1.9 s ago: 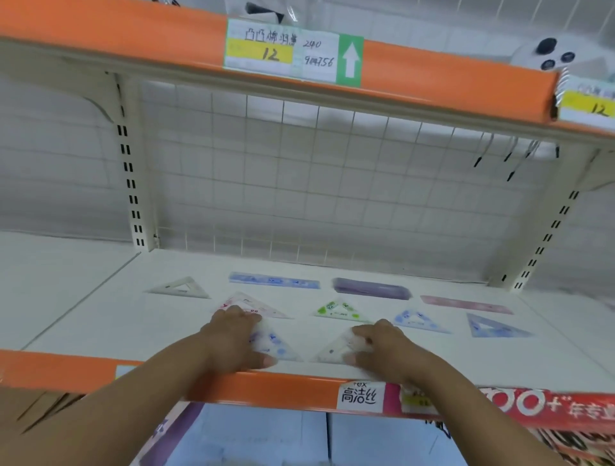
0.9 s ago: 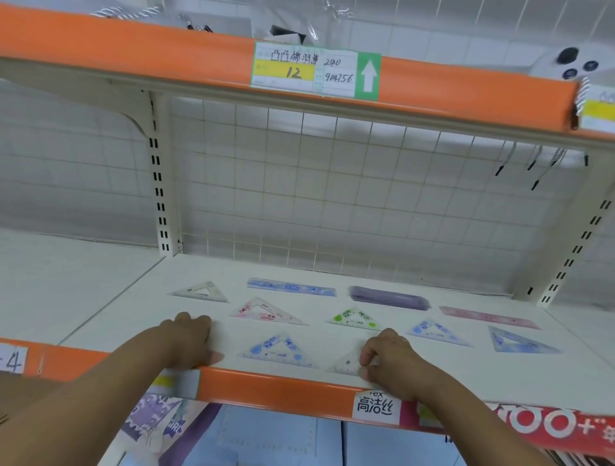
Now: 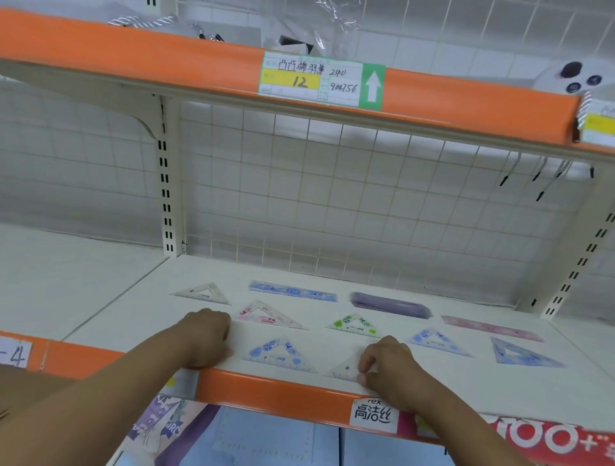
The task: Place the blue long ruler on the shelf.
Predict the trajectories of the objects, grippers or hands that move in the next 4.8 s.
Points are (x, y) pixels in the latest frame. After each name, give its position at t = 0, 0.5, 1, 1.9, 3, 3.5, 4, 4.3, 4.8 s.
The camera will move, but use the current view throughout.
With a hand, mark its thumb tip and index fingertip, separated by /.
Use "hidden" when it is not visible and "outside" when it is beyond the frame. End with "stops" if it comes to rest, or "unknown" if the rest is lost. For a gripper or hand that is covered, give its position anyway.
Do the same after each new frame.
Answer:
clear gray triangle ruler: (349, 369) (351, 369) (350, 368) (351, 367) (357, 358) (289, 319) (205, 292) (194, 288) (192, 291)
left hand: (232, 342)/(224, 335) (293, 357)/(274, 329) (291, 360)/(269, 333) (291, 361)/(270, 332) (244, 343)/(245, 331) (200, 343)/(191, 329) (163, 334)/(147, 323) (163, 340)/(146, 326) (160, 342)/(148, 318)
right hand: (352, 371)/(358, 371) (352, 371)/(357, 360) (352, 372)/(357, 360) (353, 371)/(355, 357) (357, 372)/(357, 335) (283, 329)/(286, 298) (205, 300)/(211, 277) (195, 289)/(203, 271) (188, 290)/(200, 275)

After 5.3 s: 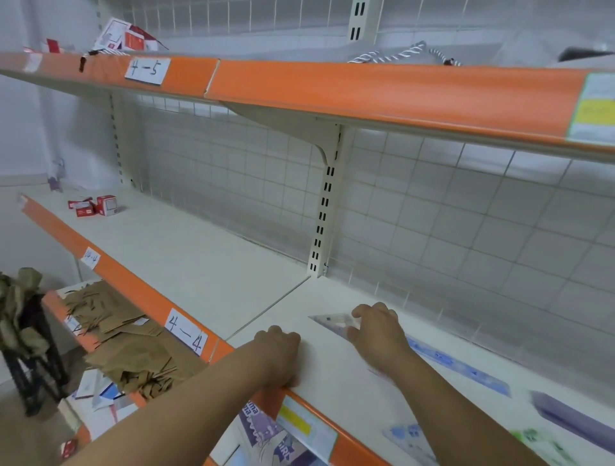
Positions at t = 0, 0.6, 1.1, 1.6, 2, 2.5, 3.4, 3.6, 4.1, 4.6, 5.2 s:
blue patterned triangle ruler: (408, 441) (413, 436) (414, 434) (406, 428) (408, 426) (443, 422) outside outside outside outside outside
left hand: (297, 372)/(292, 345) (384, 401)/(366, 368) (373, 409)/(371, 382) (373, 412)/(372, 383) (367, 413)/(370, 386) (394, 426)/(388, 398) outside outside outside outside outside
right hand: (347, 321)/(353, 309) (419, 437)/(441, 415) (433, 464)/(461, 457) (414, 450)/(442, 422) (398, 452)/(440, 408) (480, 432)/(479, 413) outside outside outside outside outside

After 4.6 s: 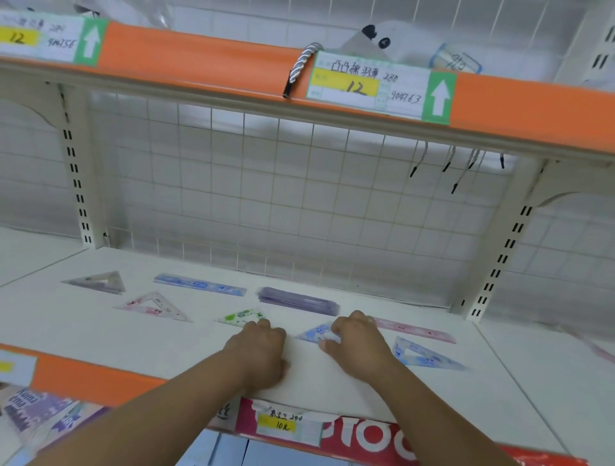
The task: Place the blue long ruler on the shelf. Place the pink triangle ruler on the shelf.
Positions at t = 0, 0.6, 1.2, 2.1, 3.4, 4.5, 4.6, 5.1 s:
left hand: (288, 356)/(277, 342) (320, 375)/(307, 351) (466, 462)/(434, 414) outside outside outside outside outside
right hand: (320, 335)/(331, 327) (354, 361)/(366, 353) (514, 462)/(522, 451) outside outside outside outside outside

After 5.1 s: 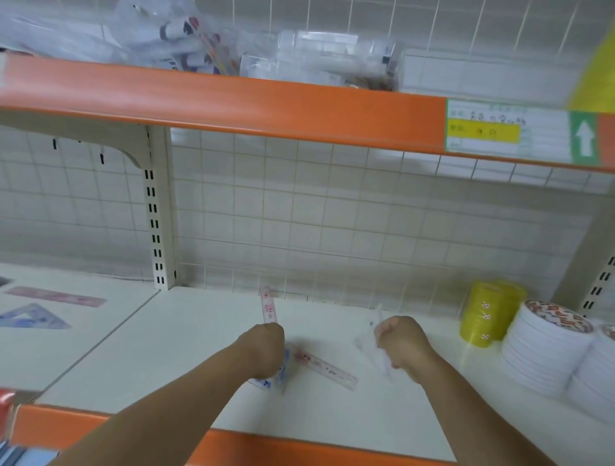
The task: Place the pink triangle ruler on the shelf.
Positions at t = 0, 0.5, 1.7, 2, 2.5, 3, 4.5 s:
clear gray triangle ruler: (374, 344) (344, 337) (156, 331) outside outside outside outside
blue patterned triangle ruler: (276, 375) (281, 357) (55, 359) outside outside outside outside
left hand: (273, 349)/(274, 352) (268, 333)/(277, 323) (35, 340)/(63, 319) outside outside outside outside
right hand: (386, 341)/(375, 340) (354, 326)/(350, 309) (178, 319)/(181, 304) (17, 325)/(25, 307) outside outside outside

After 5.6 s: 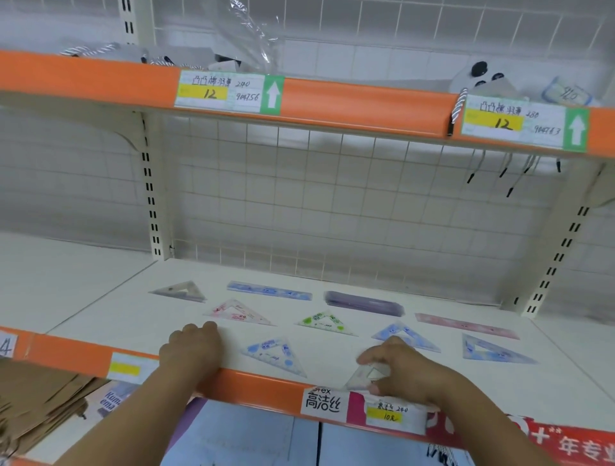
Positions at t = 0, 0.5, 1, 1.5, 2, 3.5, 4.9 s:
clear gray triangle ruler: (366, 376) (368, 375) (366, 373) (338, 346) (260, 299) (177, 290) (182, 290)
blue patterned triangle ruler: (275, 355) (275, 355) (275, 355) (275, 355) (275, 355) hidden (295, 352)
left hand: (212, 338)/(208, 331) (213, 336)/(207, 333) (212, 337)/(206, 332) (206, 331)/(199, 332) (159, 318)/(152, 316) (140, 333)/(137, 317) (225, 329)/(228, 324)
right hand: (365, 387)/(353, 358) (371, 385)/(362, 358) (374, 375)/(363, 357) (338, 357)/(337, 321) (248, 305)/(263, 279) (171, 292)/(183, 270) (297, 362)/(290, 334)

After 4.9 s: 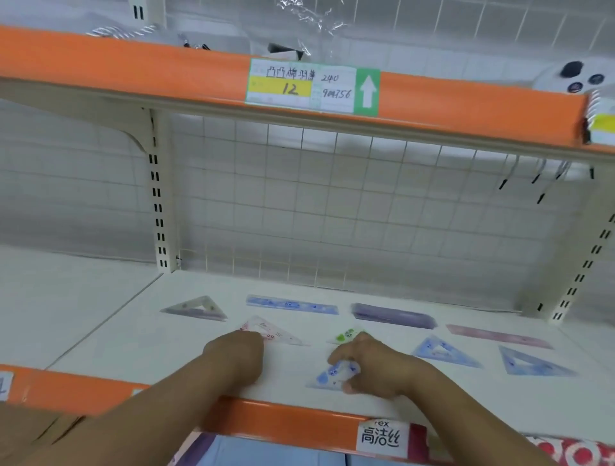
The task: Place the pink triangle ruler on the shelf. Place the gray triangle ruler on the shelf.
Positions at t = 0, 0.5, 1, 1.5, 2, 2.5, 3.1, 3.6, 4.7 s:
blue patterned triangle ruler: (335, 376) (338, 379) (363, 366) (441, 351) (422, 346) (428, 347) (431, 349) (438, 349) (438, 349)
left hand: (254, 353)/(254, 346) (280, 354)/(277, 346) (320, 357)/(309, 348) (408, 387)/(380, 377) (412, 392)/(378, 372) (411, 392)/(379, 371) (408, 390)/(380, 373) (450, 386)/(430, 383) outside
right hand: (340, 387)/(325, 355) (347, 391)/(342, 351) (375, 365)/(360, 331) (457, 368)/(446, 342) (435, 354)/(421, 320) (443, 357)/(429, 321) (445, 350)/(434, 336) (494, 372)/(529, 397) outside

